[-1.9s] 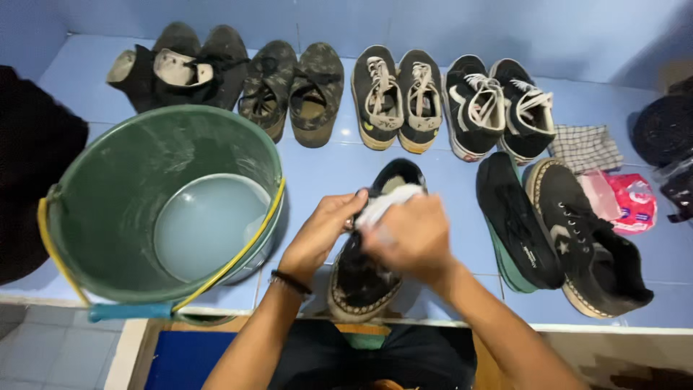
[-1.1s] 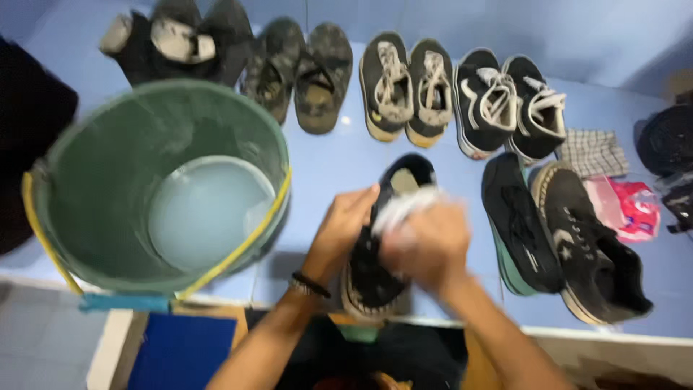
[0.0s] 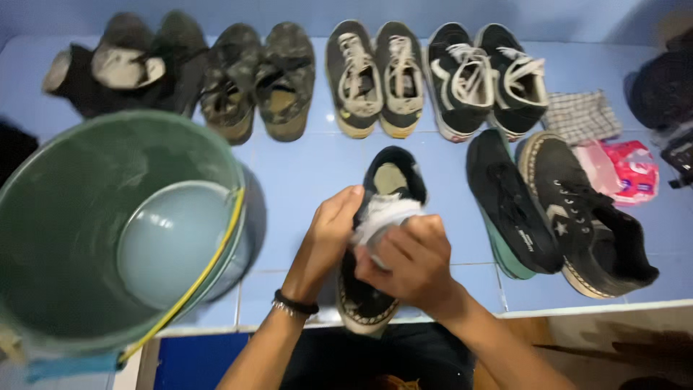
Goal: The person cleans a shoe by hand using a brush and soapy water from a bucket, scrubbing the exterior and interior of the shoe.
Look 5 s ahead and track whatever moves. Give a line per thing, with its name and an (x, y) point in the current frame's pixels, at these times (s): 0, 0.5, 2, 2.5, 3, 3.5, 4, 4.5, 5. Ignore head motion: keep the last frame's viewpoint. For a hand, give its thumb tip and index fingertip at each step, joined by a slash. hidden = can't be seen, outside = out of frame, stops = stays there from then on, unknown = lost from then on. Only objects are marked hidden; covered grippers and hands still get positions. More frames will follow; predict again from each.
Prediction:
black sneaker with stitched cream sole: (379, 241) (378, 243) (382, 234) stops
white scrubbing brush: (384, 220) (391, 210) (388, 202) (396, 196) (387, 197) (379, 208) (378, 206) (392, 196) (389, 193)
left hand: (358, 195)/(373, 213) (371, 201)/(383, 207) (362, 188)/(378, 198) (364, 190)/(378, 199) (367, 185)/(387, 197) (366, 186)/(387, 197) (365, 186)/(385, 199) (370, 183)/(388, 194) (368, 181)/(385, 196)
right hand: (363, 248)/(380, 266) (381, 243)/(394, 260) (368, 219)/(392, 217) (379, 208)/(401, 205) (368, 205)/(397, 216) (354, 238)/(375, 248) (364, 217)/(397, 225) (392, 192)/(408, 208) (372, 199)/(396, 201)

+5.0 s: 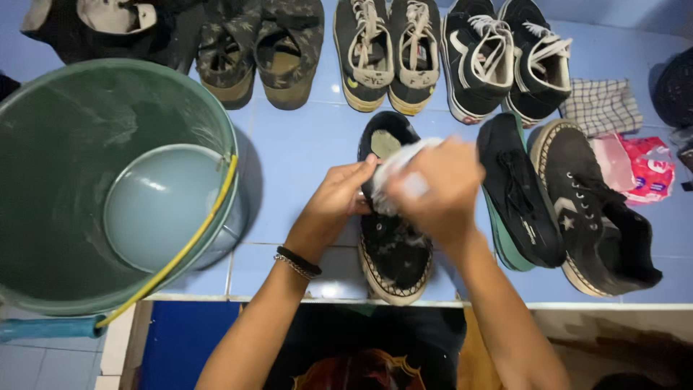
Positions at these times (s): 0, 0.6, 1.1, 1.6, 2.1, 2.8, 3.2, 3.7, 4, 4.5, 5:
black sneaker with stitched cream sole: (393, 210) (396, 210) (396, 211) (398, 210) (375, 233) (371, 232) (372, 234) (369, 236) (368, 233) (371, 234) (374, 231)
white scrubbing brush: (401, 172) (495, 144) (449, 155) (495, 152) (447, 195) (394, 219) (380, 222) (395, 234) (424, 204) (389, 234) (458, 216)
left hand: (379, 157)/(396, 175) (372, 167)/(399, 170) (374, 166)/(391, 179) (444, 259)/(405, 199) (379, 276)/(365, 236) (363, 268)/(360, 206) (372, 271)/(360, 207) (369, 274)/(357, 208) (371, 264)/(357, 202) (367, 259)/(354, 204) (362, 346)/(326, 269)
right hand: (383, 178)/(408, 181) (509, 131)/(524, 164) (436, 161)/(453, 185) (517, 130)/(519, 165) (451, 191)/(469, 220) (372, 250)/(399, 258) (361, 243)/(384, 238) (383, 250)/(386, 257) (405, 206)/(419, 224) (375, 266)/(395, 253) (463, 212)/(479, 240)

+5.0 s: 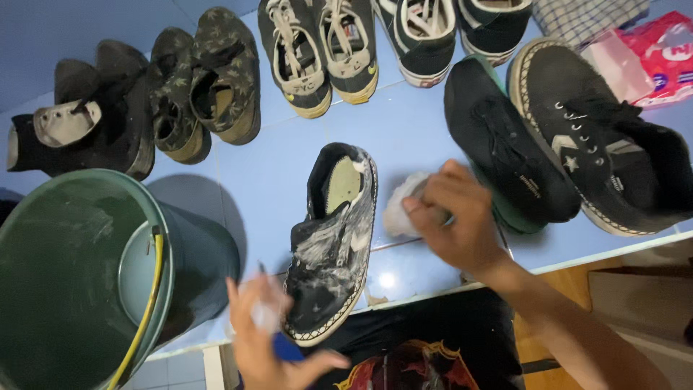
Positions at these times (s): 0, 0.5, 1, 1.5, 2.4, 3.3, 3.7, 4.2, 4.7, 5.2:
black sneaker with stitched cream sole: (334, 245) (333, 226) (336, 229) (339, 227) (342, 191) (344, 189) (339, 190) stops
white scrubbing brush: (407, 208) (350, 249) hidden hidden (368, 203) (376, 206) (371, 228) (357, 214) (353, 180) (353, 175)
left hand: (349, 366)/(288, 301) (349, 326)/(322, 302) (344, 331)/(333, 311) (345, 319)/(337, 308) (348, 274)/(322, 276) (357, 274)/(327, 274) (356, 274)/(320, 271) (342, 280)/(320, 270) (332, 286)/(312, 268) (334, 284)/(310, 269)
right hand: (409, 203)/(439, 226) (339, 269)/(371, 275) (331, 283)/(347, 294) (338, 296)/(355, 312) (350, 206)/(369, 211) (364, 201)/(384, 216) (358, 235)/(372, 229) (347, 220)/(366, 224) (347, 172)/(369, 192) (340, 174)/(365, 184)

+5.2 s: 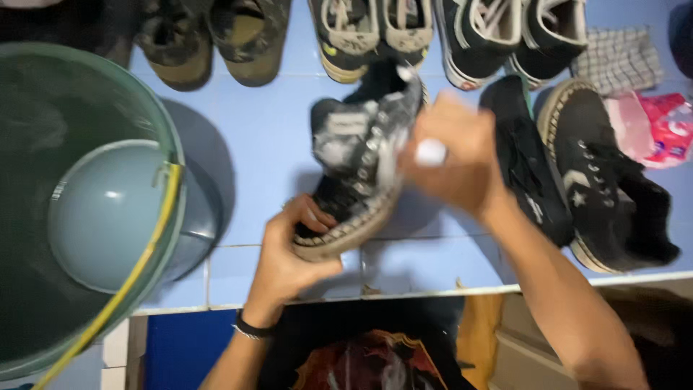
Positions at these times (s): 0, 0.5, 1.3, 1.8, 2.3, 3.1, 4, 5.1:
black sneaker with stitched cream sole: (362, 163) (363, 163) (354, 161) (353, 163) (348, 160) (345, 160) (351, 162) (346, 159)
white scrubbing brush: (412, 153) (419, 145) (420, 121) (407, 129) (398, 153) (397, 125) (415, 103) (417, 90)
left hand: (341, 262)/(319, 241) (344, 261)/(320, 240) (336, 260)/(308, 235) (330, 261)/(303, 243) (318, 257)/(293, 236) (325, 258)/(296, 238) (321, 252)/(299, 230) (317, 253)/(290, 230)
right hand: (399, 147)/(420, 165) (410, 133)/(442, 154) (420, 101)/(447, 125) (396, 137)/(405, 144) (385, 145)/(424, 162) (392, 149)/(430, 153) (410, 94)/(428, 108) (417, 73)/(426, 90)

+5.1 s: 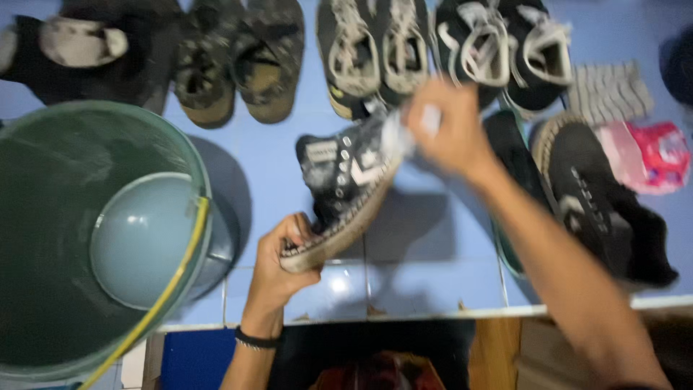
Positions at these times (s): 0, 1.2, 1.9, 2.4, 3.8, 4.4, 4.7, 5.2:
black sneaker with stitched cream sole: (349, 188) (368, 220) (363, 245) (352, 248) (355, 244) (366, 254) (364, 247) (355, 238)
white scrubbing brush: (409, 128) (473, 258) (445, 340) (484, 252) (377, 195) (380, 220) (376, 234) (381, 220)
left hand: (322, 275)/(297, 253) (307, 251)/(269, 198) (386, 272)/(347, 202) (321, 261)/(350, 230) (315, 282)/(332, 280) (320, 325)/(339, 301) (326, 307)/(338, 302) (289, 284)/(325, 288)
right hand: (409, 113)/(418, 127) (442, 239)/(448, 237) (428, 342)/(414, 316) (499, 231)/(507, 248) (375, 214)/(391, 228) (391, 228)/(384, 216) (388, 246)/(397, 270) (378, 251)/(401, 259)

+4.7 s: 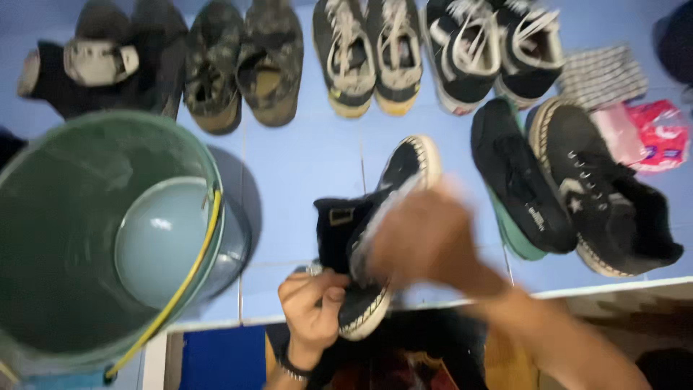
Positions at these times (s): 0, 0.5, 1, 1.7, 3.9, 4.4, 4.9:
black sneaker with stitched cream sole: (370, 236) (362, 228) (362, 230) (387, 234) (387, 233) (393, 220) (398, 222)
white scrubbing brush: (381, 221) (385, 206) (387, 200) (392, 232) (396, 243) (392, 249) (403, 243)
left hand: (337, 293)/(349, 290) (301, 273)/(335, 278) (311, 278)/(328, 286) (389, 316)/(364, 311) (401, 327)/(374, 317) (418, 347)/(379, 308) (416, 335)/(379, 303)
right hand: (393, 232)/(403, 255) (382, 235)/(405, 243) (387, 250)/(392, 245) (405, 257)/(416, 277) (395, 262)/(414, 267) (393, 253)/(398, 270) (413, 246)/(423, 264)

